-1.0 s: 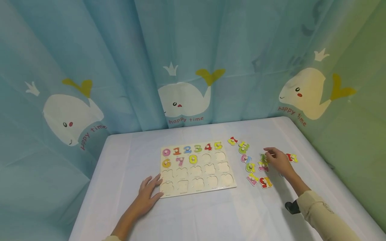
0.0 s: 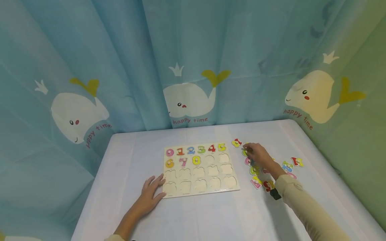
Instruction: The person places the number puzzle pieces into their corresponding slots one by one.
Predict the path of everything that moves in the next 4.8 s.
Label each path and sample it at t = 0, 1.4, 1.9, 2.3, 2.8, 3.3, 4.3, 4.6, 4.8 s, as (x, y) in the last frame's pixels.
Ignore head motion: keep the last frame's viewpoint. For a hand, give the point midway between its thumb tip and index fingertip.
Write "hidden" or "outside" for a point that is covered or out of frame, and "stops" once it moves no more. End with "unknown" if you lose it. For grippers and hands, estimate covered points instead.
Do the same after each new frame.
green number 9 puzzle piece: (245, 153) (209, 159) stops
right hand: (245, 150) (212, 159) (210, 155) (209, 156) (210, 157) (214, 152) (253, 154) (248, 160) (248, 160)

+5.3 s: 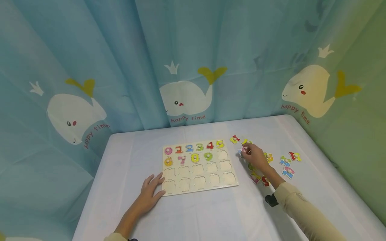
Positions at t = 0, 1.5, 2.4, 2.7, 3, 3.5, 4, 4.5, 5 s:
blue and pink number 10 puzzle piece: (243, 153) (221, 155) stops
yellow and red number 11 puzzle piece: (295, 157) (295, 157) (295, 157) (295, 157) (294, 154) (282, 149) (247, 150) (222, 161) (196, 171)
right hand: (242, 150) (223, 153) (278, 143) (299, 153) (299, 154) (284, 147) (246, 147) (220, 159) (195, 171)

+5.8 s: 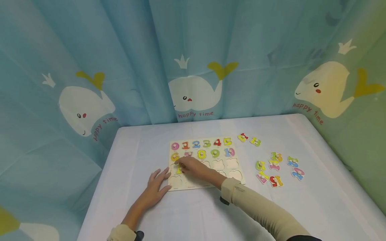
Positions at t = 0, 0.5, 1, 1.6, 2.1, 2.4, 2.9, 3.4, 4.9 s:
green and blue number 12 puzzle piece: (293, 161) (293, 161) (293, 161) (293, 161) (293, 161) (293, 161) (293, 161) (293, 161) (285, 154)
right hand: (178, 168) (172, 167) (173, 166) (197, 155) (226, 151) (246, 148) (273, 149) (300, 150) (285, 151)

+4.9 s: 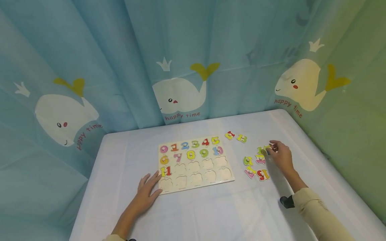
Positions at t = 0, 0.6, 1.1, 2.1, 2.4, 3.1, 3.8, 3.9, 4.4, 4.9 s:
green and blue number 12 puzzle piece: (269, 149) (227, 155) (204, 162) (180, 168) stops
right hand: (270, 146) (225, 154) (203, 161) (178, 167) (176, 167) (177, 166) (198, 158) (202, 156) (233, 141) (243, 135)

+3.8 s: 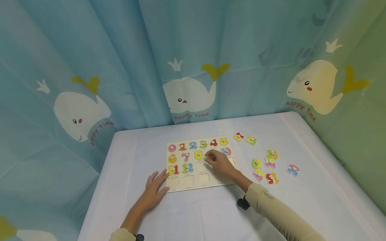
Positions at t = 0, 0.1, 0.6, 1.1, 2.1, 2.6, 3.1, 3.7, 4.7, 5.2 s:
yellow and green number 13 puzzle piece: (251, 141) (251, 141) (251, 140) (251, 139) (229, 148) (209, 163) (202, 166) stops
right hand: (205, 159) (209, 157) (241, 142) (252, 137) (228, 145) (208, 161) (200, 164) (198, 165) (213, 155) (235, 153)

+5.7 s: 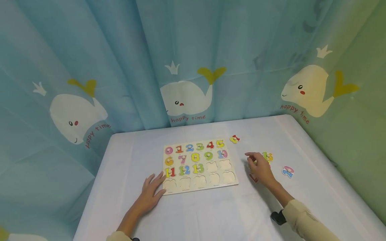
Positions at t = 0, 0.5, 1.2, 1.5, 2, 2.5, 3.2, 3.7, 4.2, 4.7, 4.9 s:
pink and yellow number 14 puzzle piece: (265, 165) (265, 165) (265, 165) (265, 165) (264, 163) (249, 159) (218, 168) (211, 166) stops
right hand: (247, 158) (261, 156) (270, 155) (269, 157) (264, 161) (248, 157) (216, 166) (208, 165) (208, 165) (220, 157) (230, 153)

